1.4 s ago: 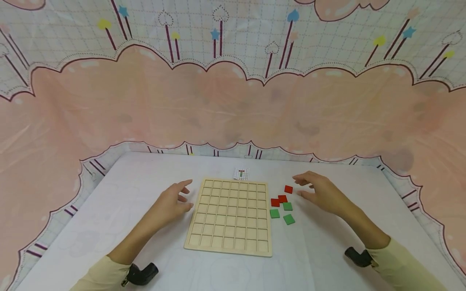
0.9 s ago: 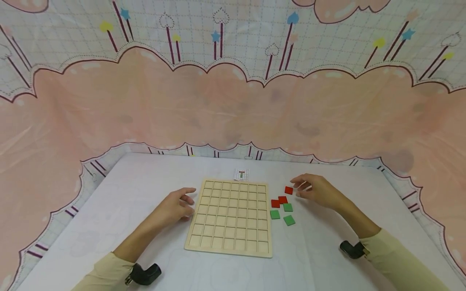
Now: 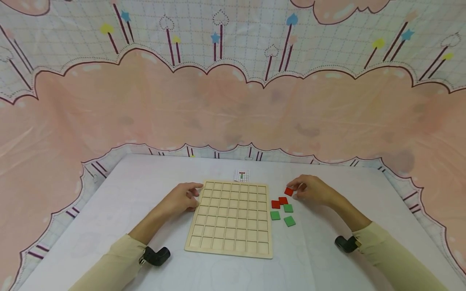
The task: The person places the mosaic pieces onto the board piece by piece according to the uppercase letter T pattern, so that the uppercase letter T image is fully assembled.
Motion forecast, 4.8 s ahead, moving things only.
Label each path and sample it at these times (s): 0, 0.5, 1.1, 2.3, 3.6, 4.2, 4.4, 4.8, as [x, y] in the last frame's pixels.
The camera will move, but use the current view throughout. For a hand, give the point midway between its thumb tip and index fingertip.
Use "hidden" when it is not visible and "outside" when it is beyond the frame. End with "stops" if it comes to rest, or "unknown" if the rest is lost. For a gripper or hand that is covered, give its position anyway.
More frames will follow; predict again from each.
red square mosaic tile: [289, 192] [288, 191] [287, 192] [287, 191] [282, 186] [278, 183] [275, 183] [269, 182]
right hand: [285, 192] [283, 192] [282, 192] [282, 193] [276, 189] [272, 185] [270, 185] [264, 183]

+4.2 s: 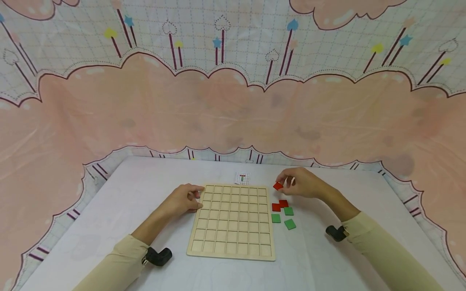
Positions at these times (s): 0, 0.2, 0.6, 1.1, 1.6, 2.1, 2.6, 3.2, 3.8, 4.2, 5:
red square mosaic tile: [278, 186] [276, 186] [269, 184] [260, 184] [248, 184] [239, 186] [232, 187] [227, 193] [226, 196] stops
right hand: [273, 188] [270, 187] [264, 186] [255, 185] [244, 185] [234, 187] [227, 189] [222, 194] stops

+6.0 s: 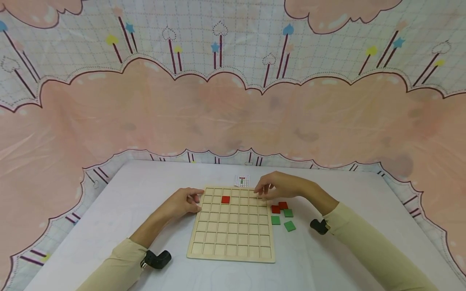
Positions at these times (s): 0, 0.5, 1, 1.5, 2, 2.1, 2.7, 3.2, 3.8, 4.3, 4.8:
right hand: [254, 197] [266, 200] [274, 204] [277, 205] stops

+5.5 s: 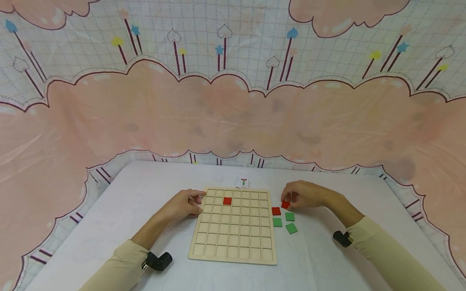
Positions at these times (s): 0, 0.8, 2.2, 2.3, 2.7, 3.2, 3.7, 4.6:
red square mosaic tile: [285, 205] [285, 204] [278, 199] [277, 198] [273, 197] [268, 196] [264, 197] [256, 197]
right hand: [280, 206] [280, 205] [273, 201] [271, 200] [267, 199] [262, 199] [259, 198] [250, 199]

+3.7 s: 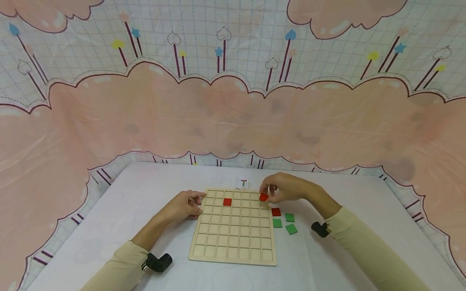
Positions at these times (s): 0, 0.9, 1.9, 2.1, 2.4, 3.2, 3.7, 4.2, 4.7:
red square mosaic tile: [264, 197] [256, 198] [245, 199] [243, 200] [240, 201] [237, 202] stops
right hand: [258, 199] [250, 199] [240, 201] [237, 201] [235, 202] [231, 204] [231, 203] [237, 202] [248, 202]

